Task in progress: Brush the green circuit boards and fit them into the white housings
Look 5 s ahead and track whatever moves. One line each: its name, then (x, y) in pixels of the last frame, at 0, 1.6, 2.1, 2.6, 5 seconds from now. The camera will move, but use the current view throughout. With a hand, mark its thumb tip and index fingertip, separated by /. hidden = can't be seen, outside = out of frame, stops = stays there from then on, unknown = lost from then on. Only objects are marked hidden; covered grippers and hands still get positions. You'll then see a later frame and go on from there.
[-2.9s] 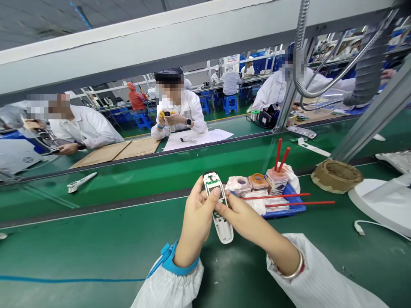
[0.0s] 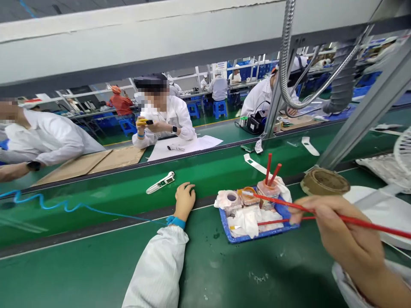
white housing with green circuit board: (259, 146) (259, 146) (233, 150) (213, 161) (178, 208)
red-handled brush: hidden (287, 202) (293, 183) (319, 206) (310, 192)
left hand: (192, 191)/(195, 186) (222, 167)/(223, 165) (239, 152)/(239, 153) (208, 153)/(205, 151) (176, 193)/(177, 189)

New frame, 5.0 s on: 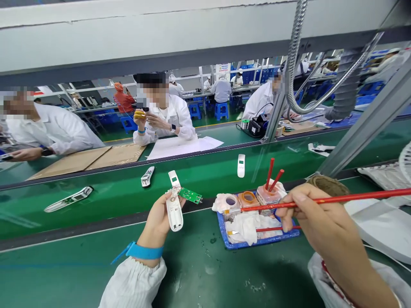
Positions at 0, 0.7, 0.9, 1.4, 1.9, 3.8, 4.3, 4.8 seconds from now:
white housing with green circuit board: (175, 210) (181, 197) (182, 197) (230, 171) (268, 172) stops
white housing with green circuit board: (323, 148) (323, 148) (323, 148) (323, 148) (323, 148) (296, 152) (287, 149) hidden
red-handled brush: (318, 201) (258, 216) (260, 224) (264, 237) (275, 234) hidden hidden outside
left hand: (174, 193)/(175, 190) (176, 186)/(174, 182) (178, 186)/(176, 181) (221, 159)/(224, 159) unknown
right hand: (294, 192)/(286, 207) (261, 200)/(261, 213) (264, 211)/(265, 223) (273, 218)/(271, 229) (277, 219)/(278, 228) unknown

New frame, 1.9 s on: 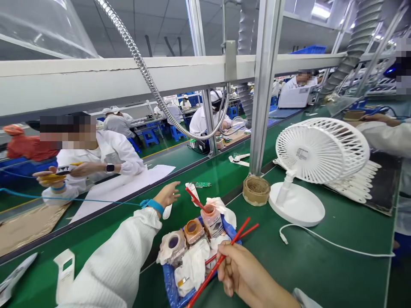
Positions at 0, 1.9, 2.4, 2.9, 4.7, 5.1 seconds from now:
white housing with green circuit board: (241, 157) (233, 162) (225, 162) hidden outside outside
red-handled brush: (217, 265) hidden hidden (397, 287) hidden hidden

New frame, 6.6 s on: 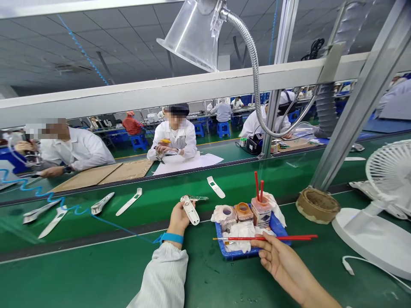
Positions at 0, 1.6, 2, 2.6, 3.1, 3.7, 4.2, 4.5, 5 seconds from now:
white housing with green circuit board: (190, 210) (189, 206) (192, 201) (189, 199) (215, 220) (214, 209) (223, 214) (222, 219) (222, 227)
red-handled brush: (263, 239) (251, 228) stops
left hand: (184, 197)/(187, 195) (184, 199)/(186, 190) (187, 195)/(192, 189) (190, 188)/(190, 186) (217, 215)/(217, 192) (212, 220)/(219, 204) (218, 221)/(231, 215) (225, 217)/(231, 212) (221, 215)/(233, 218)
right hand: (259, 233)/(258, 235) (268, 224)/(249, 224) (262, 224)/(251, 231) (267, 231)/(254, 234) (239, 215)/(226, 219) (224, 236)/(222, 213) (227, 217)/(227, 211) (226, 214)/(229, 207) (221, 220)/(225, 206)

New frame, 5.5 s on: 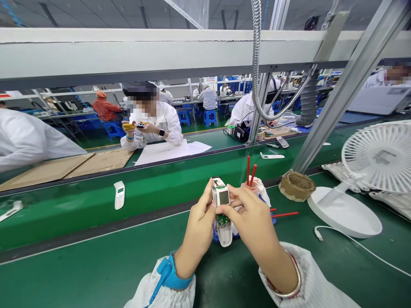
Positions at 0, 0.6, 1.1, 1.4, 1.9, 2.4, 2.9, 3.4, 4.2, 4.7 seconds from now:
white housing with green circuit board: (222, 212) (215, 213) (214, 217) (216, 217) (218, 217) (218, 222) (210, 216) (207, 214) (200, 221) (201, 226)
left hand: (216, 201)/(212, 178) (220, 199)/(215, 183) (220, 197)/(218, 185) (220, 197)/(218, 186) (218, 198)/(211, 180) (217, 196)/(213, 188) (210, 195)/(209, 180) (213, 197)/(199, 175) (211, 198)/(209, 199) (209, 198)/(202, 197)
right hand: (221, 205)/(222, 189) (222, 202)/(219, 190) (221, 204)/(216, 192) (224, 203)/(216, 190) (225, 201)/(217, 190) (219, 203)/(220, 190) (209, 221)/(209, 188) (208, 209)/(209, 186) (204, 219)/(206, 194) (204, 219)/(209, 195)

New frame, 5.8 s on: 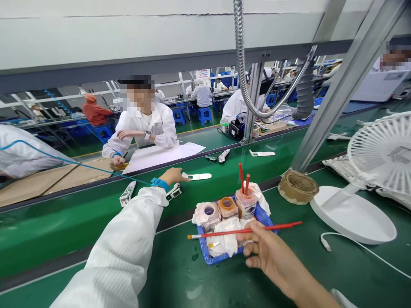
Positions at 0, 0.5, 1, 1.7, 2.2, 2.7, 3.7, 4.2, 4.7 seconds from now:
white housing with green circuit board: (223, 155) (222, 152) (205, 170) (112, 266) outside outside outside outside outside
red-handled brush: (241, 231) (258, 247) (286, 274) (211, 200) (235, 221) (246, 226) hidden hidden (280, 252)
left hand: (189, 170)/(187, 168) (228, 155)/(227, 155) unknown

